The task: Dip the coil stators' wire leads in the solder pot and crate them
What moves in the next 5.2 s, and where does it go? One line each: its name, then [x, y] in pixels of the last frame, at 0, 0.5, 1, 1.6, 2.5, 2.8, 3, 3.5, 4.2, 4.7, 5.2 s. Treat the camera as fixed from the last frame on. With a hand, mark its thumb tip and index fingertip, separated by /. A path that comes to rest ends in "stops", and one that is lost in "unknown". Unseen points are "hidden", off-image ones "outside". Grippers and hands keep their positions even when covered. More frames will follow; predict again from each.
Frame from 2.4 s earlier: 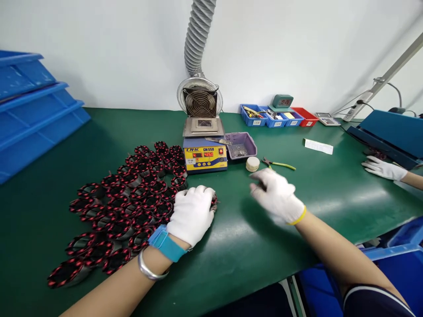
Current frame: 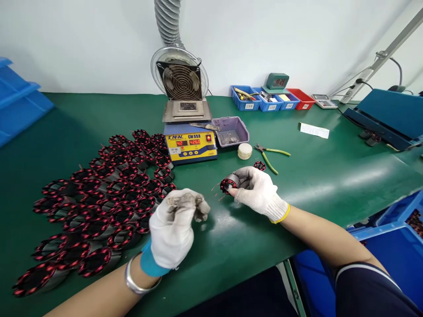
red and black coil stator: [229, 184] [198, 96] [182, 87] [180, 74] [196, 159] [190, 89] [191, 90] [192, 98] [192, 87] [249, 173] [252, 171]
red and black coil stator: [167, 190] [167, 190] [167, 190] [167, 190] [167, 190] [167, 190] [167, 190] [167, 190] [167, 190] [185, 192] [202, 194]
left hand: [194, 201]/[199, 202] [228, 204]/[230, 191] [229, 203]/[231, 191] [220, 190]/[219, 178] [214, 183]/[187, 165] [217, 185]/[193, 162] [218, 186]/[197, 162] [218, 186]/[200, 163] [219, 188]/[202, 164] [215, 197]/[204, 187] [203, 196]/[200, 192]
right hand: [228, 191]/[232, 179] [200, 100]/[204, 94] [185, 93]/[185, 83] [181, 85]/[184, 77] [185, 155]/[192, 153] [187, 92]/[193, 92] [186, 91]/[196, 94] [188, 98]/[196, 97] [186, 91]/[196, 92] [249, 168]/[248, 167] [213, 202]/[210, 185]

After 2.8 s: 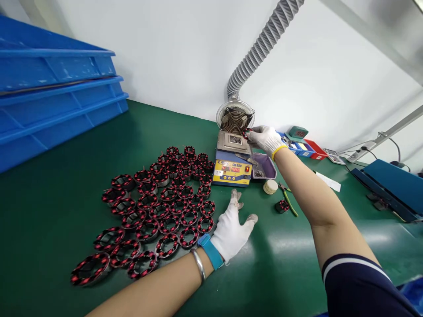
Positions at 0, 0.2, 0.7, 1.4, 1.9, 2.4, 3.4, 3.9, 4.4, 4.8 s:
red and black coil stator: [247, 133] [245, 132] [242, 137] [248, 131] [275, 209] stops
red and black coil stator: [208, 209] [208, 209] [208, 209] [208, 209] [220, 214] [232, 220] [248, 223] [257, 219] stops
left hand: [253, 216]/[235, 189] [253, 217]/[237, 190] [253, 217]/[239, 191] [253, 219]/[241, 192] [251, 227]/[242, 214] [236, 222]/[232, 217] [250, 231]/[251, 208] [257, 229]/[250, 239] [252, 225]/[250, 230] [253, 234]/[253, 233]
right hand: [246, 135]/[248, 135] [242, 133]/[246, 135] [240, 136]/[245, 136] [244, 134]/[249, 135] [278, 206]/[275, 203] [244, 231]/[242, 213] [249, 230]/[250, 212] [258, 226]/[257, 207] [260, 231]/[259, 211] [263, 230]/[262, 210]

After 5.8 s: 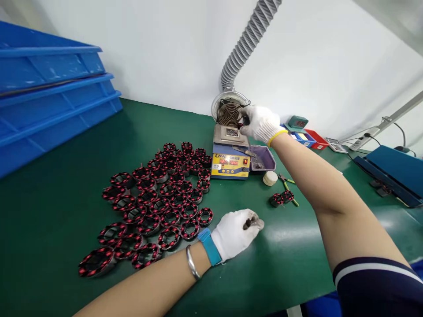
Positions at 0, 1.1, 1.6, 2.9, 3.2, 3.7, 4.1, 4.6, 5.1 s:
red and black coil stator: [243, 122] [236, 113] [230, 181] [241, 130] [241, 128] [244, 125] [260, 160] [269, 183] [278, 204]
red and black coil stator: [205, 217] [205, 217] [205, 217] [205, 217] [205, 217] [205, 217] [205, 217] [222, 217] [237, 218]
left hand: [260, 223]/[258, 223] [255, 209]/[250, 196] [245, 200]/[227, 183] [254, 209]/[237, 182] [254, 209]/[238, 184] [254, 210]/[240, 184] [254, 210]/[241, 185] [222, 229]/[209, 217] [243, 219]/[240, 212]
right hand: [243, 130]/[243, 118] [234, 123]/[237, 115] unknown

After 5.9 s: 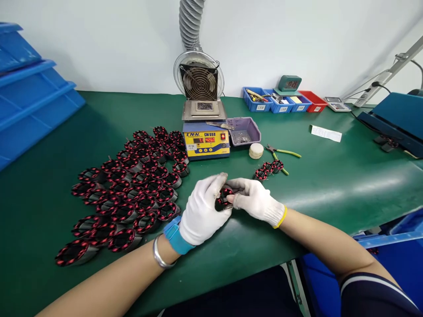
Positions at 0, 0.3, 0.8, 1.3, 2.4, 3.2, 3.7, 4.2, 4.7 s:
red and black coil stator: [225, 197] [230, 187] [238, 177] [234, 183] [240, 176] [204, 80] [202, 89] [198, 90] [205, 165]
left hand: [226, 200]/[225, 173] [227, 198]/[229, 188] [208, 185]/[212, 190] [237, 203]/[239, 198] [217, 200]/[215, 209] [239, 205]/[240, 203] [239, 205]/[240, 203] [229, 187]/[223, 171] [224, 182]/[198, 165]
right hand: [227, 198]/[224, 186] [232, 195]/[233, 176] [238, 179]/[240, 171] [236, 183]/[234, 175] [240, 182]/[244, 168] [205, 87]/[208, 81] [208, 95]/[207, 87] [196, 94]/[201, 89] [198, 161]/[206, 170]

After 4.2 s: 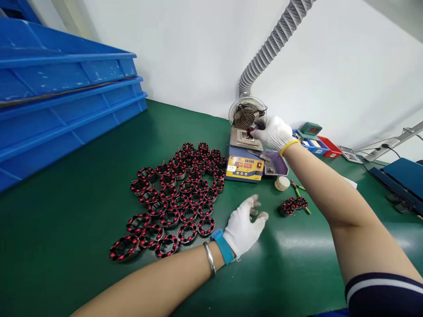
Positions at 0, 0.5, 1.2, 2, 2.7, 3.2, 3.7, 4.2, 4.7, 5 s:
red and black coil stator: [255, 129] [246, 190] [259, 129] [256, 132] [260, 129] [263, 128] [271, 167] [281, 209] stops
red and black coil stator: [218, 186] [218, 186] [218, 186] [218, 186] [218, 186] [218, 186] [218, 186] [232, 201] [247, 217] [243, 219]
left hand: [264, 215]/[257, 198] [260, 210]/[236, 187] [265, 219]/[250, 189] [266, 220]/[254, 191] [266, 221]/[256, 192] [266, 221]/[256, 192] [261, 214]/[258, 194] [245, 211]/[234, 206] [261, 225]/[261, 209] [258, 228]/[257, 203]
right hand: [253, 131]/[255, 127] [247, 187]/[246, 194] [256, 131]/[260, 124] [254, 133]/[258, 126] [257, 132]/[263, 124] [261, 129]/[264, 126] unknown

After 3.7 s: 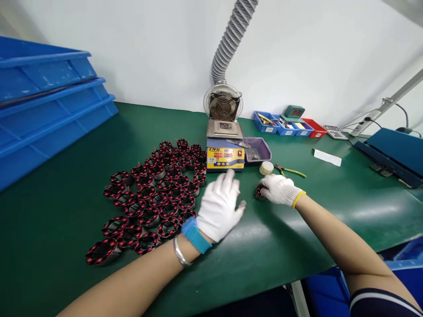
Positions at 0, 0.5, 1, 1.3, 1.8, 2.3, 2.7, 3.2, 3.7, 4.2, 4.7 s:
red and black coil stator: [251, 153] [265, 193] stops
red and black coil stator: [200, 179] [216, 192] [232, 205] [229, 207] [238, 199] [240, 197] [238, 197] [238, 197] [246, 159] [229, 109] [228, 113]
left hand: [241, 198]/[237, 180] [228, 199]/[218, 196] [243, 209]/[240, 194] [241, 212]/[239, 190] [243, 209]/[238, 213] [237, 200]/[235, 204] [240, 205]/[236, 207] [238, 202]/[236, 205] [245, 201]/[244, 201] [253, 211]/[252, 203] [253, 211]/[253, 202]

